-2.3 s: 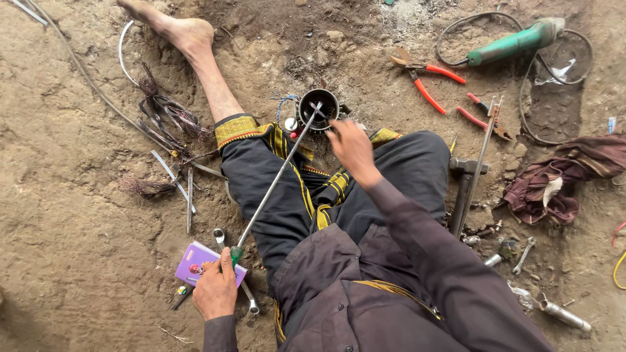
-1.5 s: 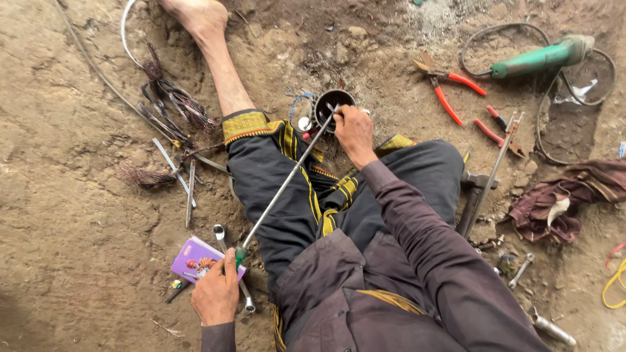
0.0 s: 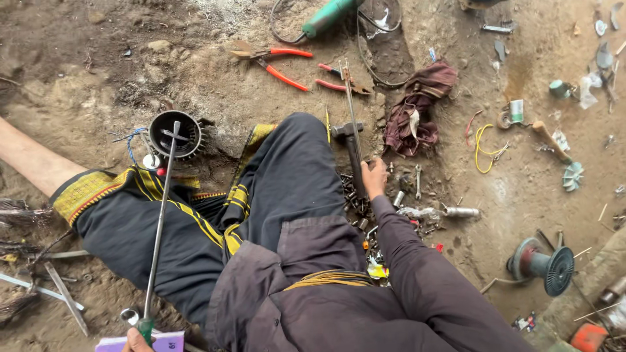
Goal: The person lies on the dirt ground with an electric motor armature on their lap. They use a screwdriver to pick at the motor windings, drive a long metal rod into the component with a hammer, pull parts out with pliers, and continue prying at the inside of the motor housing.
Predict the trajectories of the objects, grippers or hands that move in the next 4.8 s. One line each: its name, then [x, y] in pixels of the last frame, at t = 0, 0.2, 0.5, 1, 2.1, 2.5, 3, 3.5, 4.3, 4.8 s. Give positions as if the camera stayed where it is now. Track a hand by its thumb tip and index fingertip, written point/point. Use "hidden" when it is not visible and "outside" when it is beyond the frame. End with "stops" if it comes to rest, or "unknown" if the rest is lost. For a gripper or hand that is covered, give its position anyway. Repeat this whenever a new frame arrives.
long screwdriver with green handle: hidden [158, 228] [160, 229] [167, 223] stops
hammer with dark handle: [353, 154] [352, 151] [349, 155] [339, 135] [189, 144] [202, 139] [206, 138] [214, 132] [212, 140] [201, 135]
right hand: [358, 151]/[368, 147] [348, 152]/[359, 143] [349, 157]/[355, 142] [336, 145]/[340, 155] [220, 151]/[230, 169] [222, 151]/[240, 153] [227, 153]/[243, 157] [235, 151]/[251, 154] [231, 150]/[245, 146] [220, 151]/[235, 152]

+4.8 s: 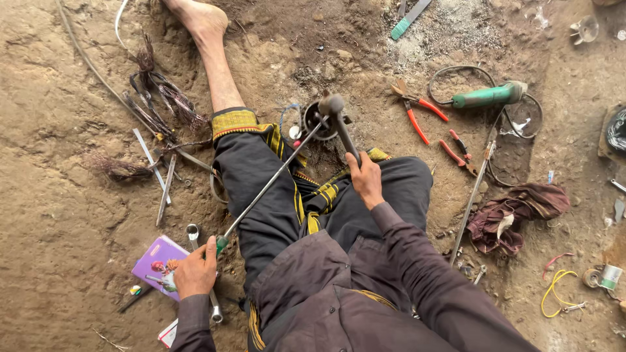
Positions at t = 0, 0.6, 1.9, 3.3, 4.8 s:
hammer with dark handle: [344, 135] [384, 140] [350, 134] [367, 135] [342, 142]
right hand: [347, 154]/[354, 162] [388, 171]/[380, 186] [356, 155]/[347, 173] [359, 159]/[351, 170] [341, 155]/[347, 161]

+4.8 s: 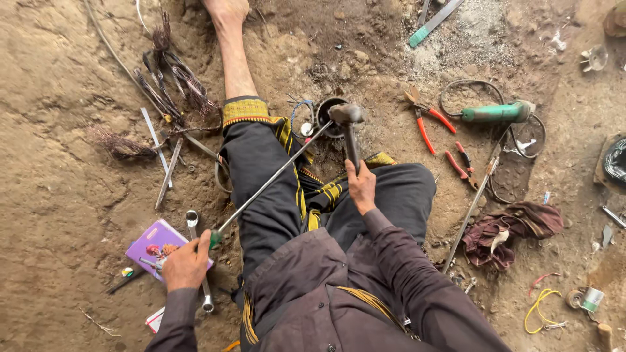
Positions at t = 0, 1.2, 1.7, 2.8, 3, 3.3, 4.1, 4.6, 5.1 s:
long screwdriver with green handle: [272, 180] [277, 175] [275, 177] [279, 177] [282, 172] [279, 178] [290, 166] stops
hammer with dark handle: [351, 143] [363, 147] [355, 134] [374, 160] [367, 169] [362, 173] [382, 142] [375, 137] [359, 139]
left hand: [210, 233]/[204, 241] [214, 231]/[208, 241] [215, 229]/[208, 243] [227, 243]/[217, 239] [228, 237]/[223, 232] [234, 242]/[222, 238] [237, 231]/[230, 228] [239, 229]/[231, 227] [236, 225]/[228, 225]
right hand: [349, 156]/[354, 162] [356, 161]/[358, 169] [361, 154]/[373, 165] [376, 183]/[374, 198] [370, 191]/[368, 206] [365, 193]/[365, 208] [370, 160]/[365, 159] [366, 153]/[369, 153] [359, 157]/[364, 164]

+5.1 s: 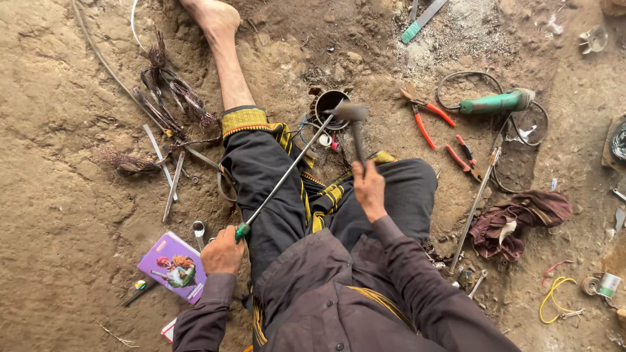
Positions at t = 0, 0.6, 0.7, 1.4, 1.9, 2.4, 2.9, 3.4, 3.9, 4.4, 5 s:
long screwdriver with green handle: [289, 171] [276, 186] [262, 207] [409, 157] [477, 224] stops
hammer with dark handle: [357, 139] [393, 138] [424, 150] [458, 219] [453, 219] [449, 215] stops
large orange-handled cutting pliers: [423, 112] [423, 112] [423, 112] [423, 112] [423, 112] [423, 112] [423, 112] [406, 112] [362, 152] [353, 144] [342, 144]
left hand: [241, 232]/[234, 233] [228, 263]/[218, 266] [216, 281]/[204, 286] [396, 215]/[382, 220] [499, 315]/[502, 290] outside [389, 266]/[390, 270] [307, 199]/[310, 198] [357, 167]/[367, 167] [357, 163]/[363, 158] [340, 164]/[346, 154]
right hand: [358, 158]/[363, 164] [397, 166]/[392, 178] [424, 179]/[417, 189] [455, 224]/[465, 226] [472, 217]/[472, 215] [440, 212]/[463, 207] [420, 138]/[434, 128] [416, 106]/[418, 110] [382, 156]/[376, 153] [369, 138]/[368, 139] [342, 153]/[347, 147]

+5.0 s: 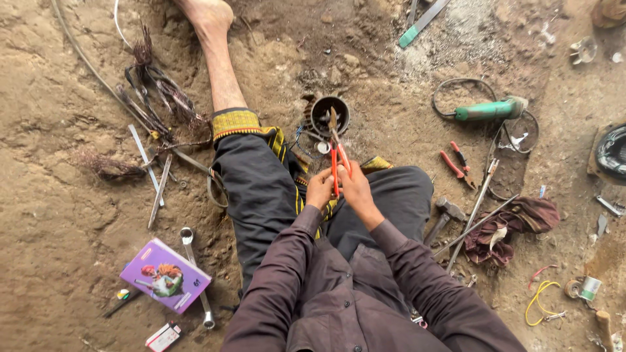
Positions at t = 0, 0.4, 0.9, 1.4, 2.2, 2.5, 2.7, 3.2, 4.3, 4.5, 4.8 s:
left hand: [335, 171]/[341, 160] [354, 153]/[357, 166] [357, 146]/[355, 159] [351, 156]/[346, 163] [351, 149]/[348, 161] [351, 153]/[347, 163] [351, 156]/[348, 165] [328, 153]/[337, 163] [330, 146]/[325, 145] [320, 125]/[317, 110] [320, 113]/[320, 108]
right hand: [338, 161]/[343, 154] [335, 162]/[329, 167] [341, 157]/[331, 168] [333, 163]/[324, 170] [334, 159]/[323, 169] [332, 161]/[323, 169] [332, 161]/[329, 166] [326, 162]/[317, 173] [327, 164]/[324, 171] stops

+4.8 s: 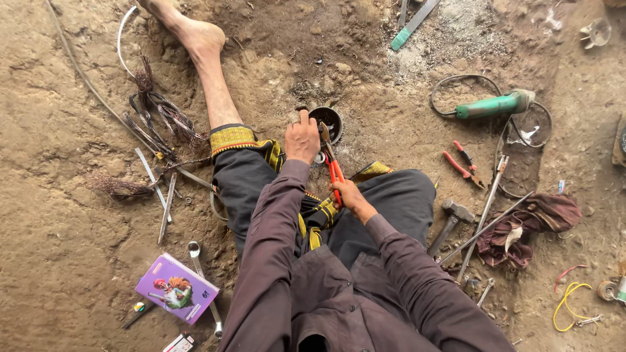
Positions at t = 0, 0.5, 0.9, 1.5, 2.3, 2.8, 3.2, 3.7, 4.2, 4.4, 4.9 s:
large orange-handled cutting pliers: [332, 161] [350, 180] [442, 159] [428, 159] stops
round finned motor housing: [324, 127] [324, 123] [324, 123] [320, 120] [322, 124] [322, 126] [323, 125] [322, 127] [320, 143] [321, 147] [320, 114]
left hand: [312, 124]/[312, 119] [312, 123]/[312, 115] [320, 124]/[308, 90] [316, 113]/[306, 96] [316, 120]/[309, 96] [313, 135]/[302, 118] [319, 124]/[312, 124] [302, 113]/[295, 106] [299, 131]/[301, 126] [295, 136]/[296, 138] [317, 145]/[310, 133]
right hand: [323, 177]/[323, 182] [341, 196]/[342, 186] [434, 171]/[465, 151] [321, 127]/[319, 101] [322, 117]/[327, 101] [336, 134]/[342, 117] [325, 118]/[330, 115] [340, 107]/[345, 100] [346, 128]/[337, 126] [343, 137]/[338, 136] [364, 137]/[355, 135]

